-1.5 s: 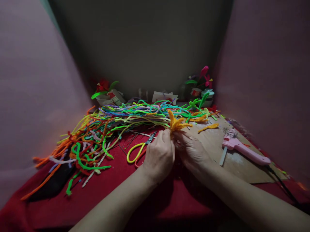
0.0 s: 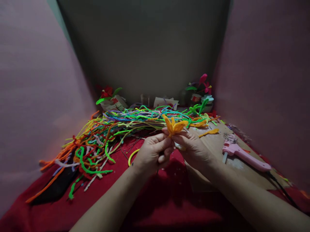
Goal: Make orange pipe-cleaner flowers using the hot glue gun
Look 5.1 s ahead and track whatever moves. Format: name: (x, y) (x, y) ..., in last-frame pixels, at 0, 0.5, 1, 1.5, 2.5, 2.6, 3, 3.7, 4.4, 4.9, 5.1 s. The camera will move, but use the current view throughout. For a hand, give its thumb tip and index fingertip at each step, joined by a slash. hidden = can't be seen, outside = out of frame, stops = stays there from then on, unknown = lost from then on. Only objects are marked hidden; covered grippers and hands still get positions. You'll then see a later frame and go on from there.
orange pipe-cleaner flower: (174, 127) (173, 126) (174, 128) (171, 128) (176, 129) (176, 130) (176, 132) (180, 131) (181, 131) (184, 129) (181, 140)
left hand: (172, 138)/(171, 146) (170, 139)/(169, 147) (171, 142)/(170, 151) (166, 141)/(168, 146) (175, 145)/(173, 149) (172, 145)/(171, 153) (172, 147)/(171, 155) (174, 142)/(176, 153) (178, 148)/(187, 148) (172, 145)/(189, 136) (180, 133)/(183, 124)
right hand: (173, 138)/(169, 135) (170, 136)/(167, 133) (172, 139)/(170, 141) (168, 138)/(166, 135) (175, 138)/(172, 136) (174, 140)/(172, 137) (173, 141)/(172, 142) (177, 139)/(171, 137) (176, 142)/(171, 141) (176, 140)/(172, 137) (173, 150)/(170, 157)

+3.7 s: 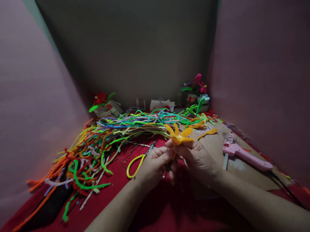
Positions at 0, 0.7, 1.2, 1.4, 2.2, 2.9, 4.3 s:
orange pipe-cleaner flower: (178, 137) (180, 139) (182, 138) (180, 151) (175, 169) (183, 167) (187, 152)
left hand: (174, 149)/(177, 161) (178, 159)/(187, 158) (171, 158)/(189, 148) (178, 145)/(181, 134) (176, 150)/(171, 157) (178, 147)/(178, 155) (204, 213)/(177, 146)
right hand: (176, 146)/(170, 145) (175, 150)/(170, 150) (175, 149)/(171, 147) (172, 162)/(170, 170) (174, 182)/(164, 187) (185, 183)/(177, 183) (183, 165)/(179, 165)

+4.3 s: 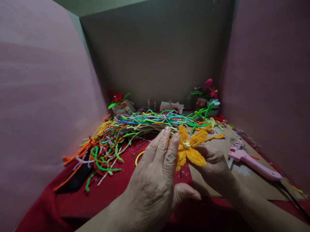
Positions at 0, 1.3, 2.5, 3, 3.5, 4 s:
orange pipe-cleaner flower: (187, 146) (192, 155) (186, 149) (185, 143) (188, 129) (189, 128)
left hand: (197, 195)/(179, 139) (192, 172)/(203, 138) (201, 198)/(209, 163) (191, 179)/(188, 145) (176, 144)/(172, 137) (179, 142)/(182, 142)
right hand: (183, 156)/(180, 156) (182, 164)/(178, 161) (182, 159)/(174, 152) (181, 154)/(175, 145) (186, 137)/(182, 140) (183, 135)/(181, 138)

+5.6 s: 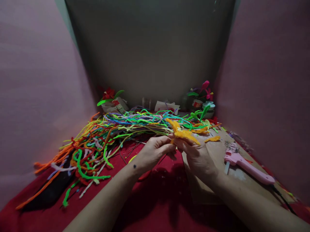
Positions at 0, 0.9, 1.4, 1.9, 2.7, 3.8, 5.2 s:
orange pipe-cleaner flower: (179, 133) (177, 144) (179, 142) (185, 130) (180, 133) (181, 136) (183, 140)
left hand: (177, 146)/(177, 150) (165, 134)/(171, 150) (180, 155)/(172, 164) (179, 146)/(174, 138) (175, 145)/(178, 148) (175, 148)/(176, 152) (189, 150)/(182, 158)

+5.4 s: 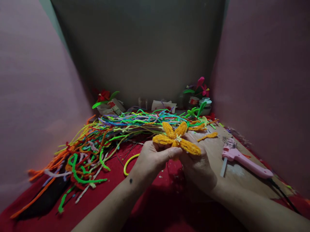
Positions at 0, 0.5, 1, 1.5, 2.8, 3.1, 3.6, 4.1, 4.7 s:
orange pipe-cleaner flower: (177, 140) (178, 140) (178, 145) (180, 144) (182, 134) (180, 134) (180, 133) (179, 133) (176, 135)
left hand: (182, 150)/(178, 156) (172, 150)/(169, 150) (162, 130)/(161, 129) (170, 148)/(167, 154) (174, 150)/(173, 150) (170, 148)/(173, 149) (176, 142)/(174, 151) (175, 146)/(176, 144) (170, 148)/(175, 147)
right hand: (175, 147)/(175, 149) (177, 145)/(176, 149) (176, 151)/(175, 160) (178, 150)/(174, 151) (176, 139)/(172, 140) (176, 138)/(171, 136) (174, 140)/(168, 139) (176, 142)/(169, 139) (173, 143)/(168, 142)

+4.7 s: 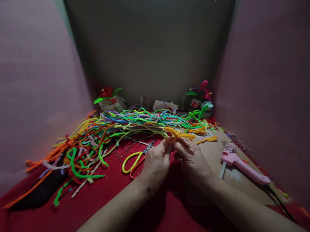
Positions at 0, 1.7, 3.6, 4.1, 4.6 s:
orange pipe-cleaner flower: (178, 135) (180, 142) (179, 143) (182, 133) (181, 132)
left hand: (171, 147)/(175, 147) (168, 145)/(173, 156) (161, 134)/(162, 128) (177, 150)/(175, 148) (175, 150)/(173, 151)

